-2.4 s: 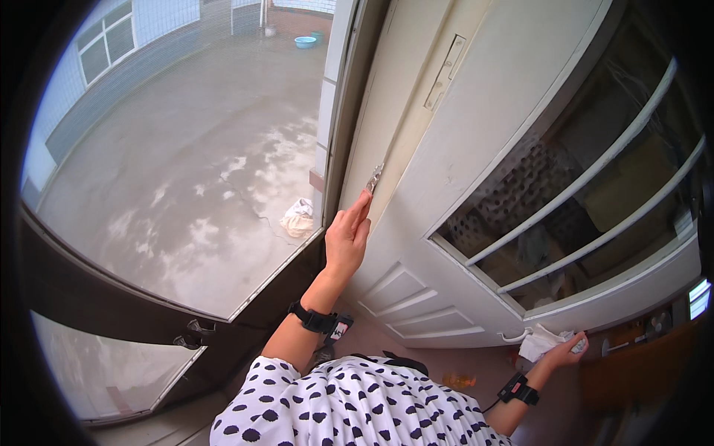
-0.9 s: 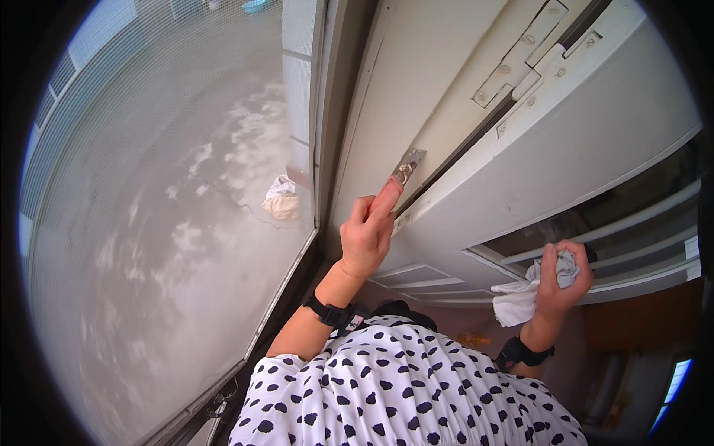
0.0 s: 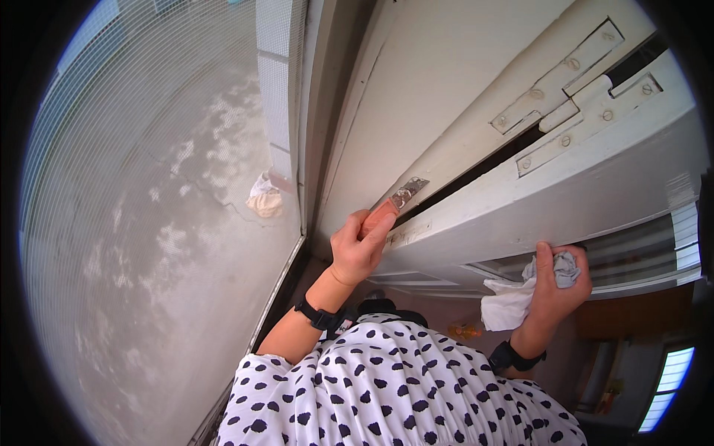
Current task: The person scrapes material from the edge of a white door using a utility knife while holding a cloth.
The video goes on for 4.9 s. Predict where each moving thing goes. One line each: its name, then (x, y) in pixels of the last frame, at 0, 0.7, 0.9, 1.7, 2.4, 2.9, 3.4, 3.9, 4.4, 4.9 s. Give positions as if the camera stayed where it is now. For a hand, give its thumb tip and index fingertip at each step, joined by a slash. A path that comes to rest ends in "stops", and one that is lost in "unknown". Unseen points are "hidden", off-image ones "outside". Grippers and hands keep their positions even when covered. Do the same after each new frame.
orange utility knife: (393, 205) (395, 189) (403, 179) (409, 211) (411, 192) (412, 176) (408, 173) (372, 200) (342, 224) (389, 195)
white cloth: (524, 293) (538, 286) (538, 279) (543, 268) (531, 259) (523, 253) (524, 264) (517, 300) (490, 360) (523, 294)
left hand: (380, 229)/(393, 213) (383, 217)/(394, 199) (391, 205)/(404, 188) (403, 228)/(404, 198) (397, 219)/(399, 203) (398, 207)/(401, 187) (391, 203)/(396, 182) (355, 232)/(364, 206) (319, 258)/(335, 225) (370, 225)/(380, 199)
right hand: (540, 243)/(554, 250) (551, 229)/(565, 240) (555, 223)/(567, 234) (558, 212)/(571, 225) (547, 204)/(559, 217) (541, 200)/(553, 213) (544, 209)/(556, 224) (544, 234)/(560, 247) (542, 287)/(558, 299) (550, 231)/(563, 245)

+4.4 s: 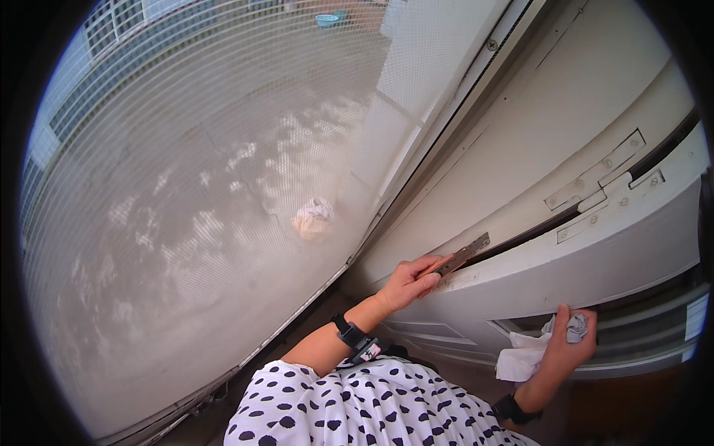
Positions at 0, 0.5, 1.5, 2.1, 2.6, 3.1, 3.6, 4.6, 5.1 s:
orange utility knife: (457, 259) (477, 249) (475, 249) (497, 234) (509, 233) (469, 254) (465, 256) (472, 254) (465, 255)
white cloth: (532, 350) (549, 321) (549, 318) (554, 312) (558, 309) (550, 312) (551, 310) (550, 308) (541, 314)
left hand: (439, 276)/(449, 259) (462, 265)/(469, 250) (463, 265)/(469, 251) (483, 251)/(488, 235) (495, 249)/(500, 234) (456, 264)/(461, 252) (451, 268)/(456, 257) (457, 266)/(462, 256) (452, 265)/(457, 252)
right hand: (564, 307)/(572, 315) (570, 285)/(576, 294) (567, 283)/(575, 292) (571, 276)/(579, 285) (574, 274)/(581, 283) (568, 278)/(575, 287) (569, 277)/(575, 286) (568, 276)/(575, 285) (561, 279)/(567, 289)

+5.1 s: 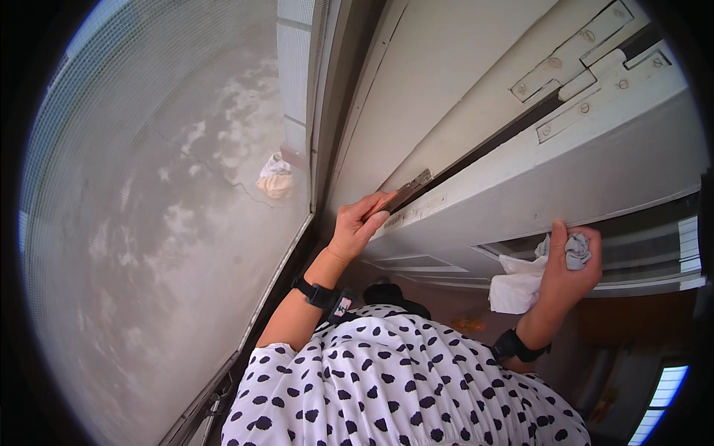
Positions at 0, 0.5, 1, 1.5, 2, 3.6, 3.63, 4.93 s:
orange utility knife: (403, 195) (384, 207) (390, 209) (409, 194) (394, 186) (422, 195) (422, 193) (442, 163)
white cloth: (531, 277) (529, 279) (530, 278) (534, 278) (539, 275) (563, 263) (564, 261) hidden
left hand: (385, 213)/(390, 192) (372, 224)/(377, 206) (375, 230)/(380, 210) (395, 211)/(400, 189) (381, 205)/(384, 183) (405, 214)/(410, 195) (405, 212)/(408, 193) (438, 161)/(434, 152)
right hand: (557, 219)/(569, 233) (555, 223)/(568, 237) (556, 222)/(569, 236) (559, 219)/(572, 234) (560, 219)/(576, 232) (581, 213)/(593, 225) (581, 212)/(593, 224) unknown

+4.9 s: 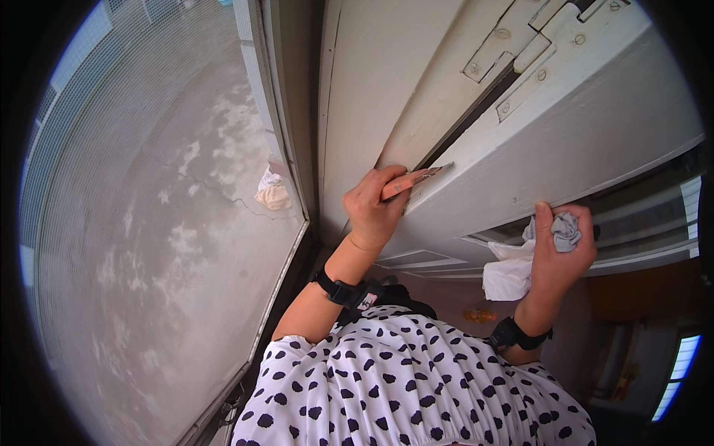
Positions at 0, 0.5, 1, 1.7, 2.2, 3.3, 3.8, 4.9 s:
orange utility knife: (409, 181) (390, 175) (334, 187) (385, 169) (383, 174) (390, 200) (390, 201) (366, 213)
white cloth: hidden (518, 268) (510, 272) (515, 267) (510, 268) (518, 269) (517, 269) (498, 275)
left hand: (406, 179)/(400, 172) (396, 181)/(390, 182) (372, 202)/(369, 206) (396, 183)/(384, 189) (389, 180)/(375, 186) (384, 214)/(377, 228) (383, 213)/(381, 230) (365, 229)/(349, 216)

